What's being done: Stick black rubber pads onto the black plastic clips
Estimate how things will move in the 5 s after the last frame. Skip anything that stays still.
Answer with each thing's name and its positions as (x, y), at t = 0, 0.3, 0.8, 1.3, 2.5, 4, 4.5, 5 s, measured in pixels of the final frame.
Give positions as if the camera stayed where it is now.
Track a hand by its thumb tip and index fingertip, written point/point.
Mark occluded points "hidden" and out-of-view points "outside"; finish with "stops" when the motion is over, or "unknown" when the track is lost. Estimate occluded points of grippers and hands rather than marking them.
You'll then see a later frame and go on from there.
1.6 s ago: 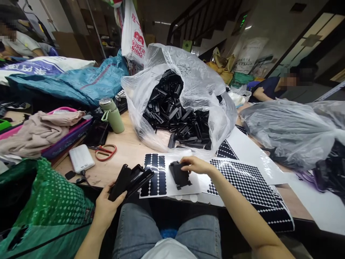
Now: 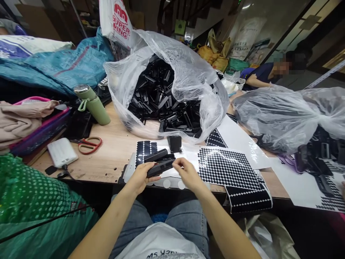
black plastic clip: (160, 168) (155, 173) (147, 178) (133, 177) (130, 176) hidden hidden hidden
black plastic clip: (156, 155) (156, 155) (156, 155) (156, 155) (156, 155) (156, 155) (150, 135) (150, 157)
left hand: (156, 162)/(158, 164) (155, 166)/(158, 166) (142, 171)/(146, 172) (125, 173)/(129, 172) (123, 169)/(129, 168) unknown
right hand: (177, 162)/(177, 165) (166, 167)/(166, 170) (157, 159)/(156, 159) (150, 144)/(153, 142) (144, 166)/(151, 169) (151, 155)/(155, 153) (196, 160)/(195, 161) (195, 159)/(196, 162)

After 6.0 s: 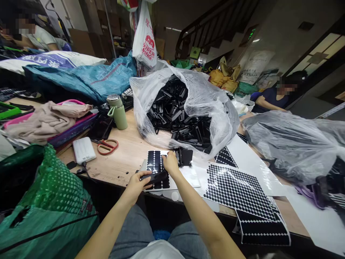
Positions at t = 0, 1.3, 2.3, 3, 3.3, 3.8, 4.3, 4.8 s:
black plastic clip: (154, 178) (150, 177) (137, 181) hidden hidden hidden hidden hidden
black plastic clip: hidden hidden hidden hidden hidden (174, 130) (167, 172) (164, 182)
left hand: (154, 176)/(152, 173) (145, 177)/(147, 172) (134, 183)/(136, 176) (178, 157)/(178, 156) (180, 134)/(180, 132) (177, 137)/(173, 132) (167, 168)/(167, 167) (167, 173)/(167, 177)
right hand: (165, 157)/(167, 155) (164, 171)/(169, 176) (163, 176)/(169, 173) (177, 189)/(178, 193) (204, 196)/(203, 201) (213, 173)/(212, 173) (206, 166)/(205, 169) (174, 176)/(174, 180)

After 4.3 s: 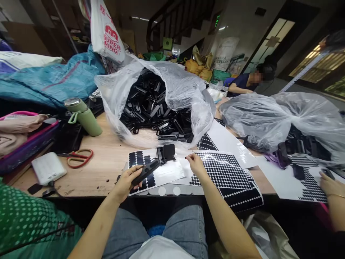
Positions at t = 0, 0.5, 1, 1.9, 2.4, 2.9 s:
black plastic clip: (146, 172) (142, 183) (134, 183) (115, 185) (116, 189) (119, 188)
black rubber pad strip: hidden hidden hidden (142, 158) (124, 180) (126, 180)
left hand: (144, 168)/(146, 167) (143, 173)/(146, 177) (130, 179)/(131, 182) (108, 180)/(113, 186) (111, 182)/(114, 188) (112, 182)/(116, 187)
right hand: (186, 156)/(186, 159) (151, 174)/(151, 178) (146, 157)/(149, 155) (142, 156)/(144, 159) (129, 177)/(137, 179) (132, 177)/(138, 180)

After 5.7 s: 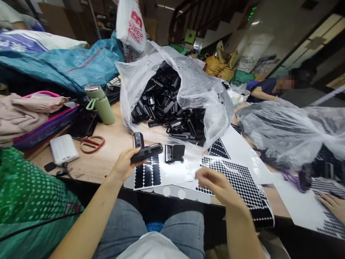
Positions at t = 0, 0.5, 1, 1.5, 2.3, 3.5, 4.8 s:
pair of black plastic clips: (145, 150) (149, 176) (146, 182) (140, 179) (124, 175) (126, 181) (128, 180)
black rubber pad strip: hidden hidden hidden hidden (152, 156) (137, 175) (140, 175)
left hand: (141, 147)/(142, 150) (143, 171)/(144, 173) (144, 176)/(145, 179) (136, 174)/(136, 178) (116, 173)/(119, 174) (121, 175)/(123, 178) (123, 176)/(124, 179)
right hand: (197, 174)/(194, 173) (196, 187)/(196, 191) (156, 180)/(156, 184) (151, 165)/(154, 163) (153, 154)/(154, 158) (144, 175)/(149, 177) (146, 175)/(150, 178)

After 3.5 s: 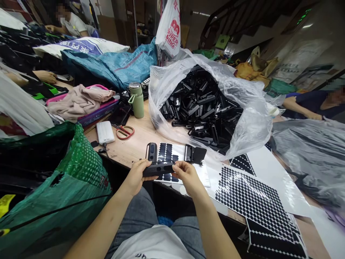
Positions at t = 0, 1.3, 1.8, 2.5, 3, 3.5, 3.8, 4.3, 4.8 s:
black plastic clip: hidden hidden hidden hidden hidden (165, 138) (155, 160) (160, 166) (164, 172)
left hand: (153, 161)/(154, 164) (155, 161)/(155, 165) (152, 164)/(151, 169) (134, 141)/(133, 140) (202, 131)/(205, 124) (166, 138)/(164, 139) (154, 156)/(154, 160) (156, 161)/(158, 164) (167, 164)/(166, 169)
right hand: (173, 165)/(175, 169) (174, 165)/(176, 169) (173, 166)/(178, 166) (179, 169)/(181, 168) (202, 178)/(201, 180) (177, 156)/(178, 154) (177, 155)/(178, 154) (170, 162)/(171, 165) (170, 169)/(170, 174)

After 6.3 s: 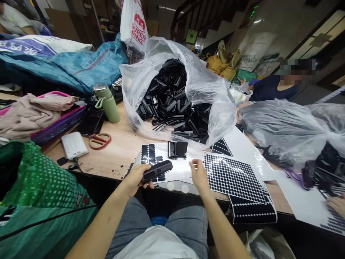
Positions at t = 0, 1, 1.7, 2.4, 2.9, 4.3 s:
pair of black plastic clips: hidden hidden (150, 124) (146, 125) (133, 165) (149, 176)
black rubber pad strip: hidden hidden hidden hidden (154, 159) (145, 178)
left hand: (152, 165)/(153, 172) (161, 166)/(161, 172) (155, 131)/(155, 130) (149, 132)/(147, 123) (131, 162)/(136, 164) (152, 168)/(155, 173)
right hand: (190, 162)/(191, 161) (171, 168)/(170, 172) (176, 165)/(178, 164) (160, 157)/(160, 155) (159, 156)/(159, 160) (152, 174)/(153, 180)

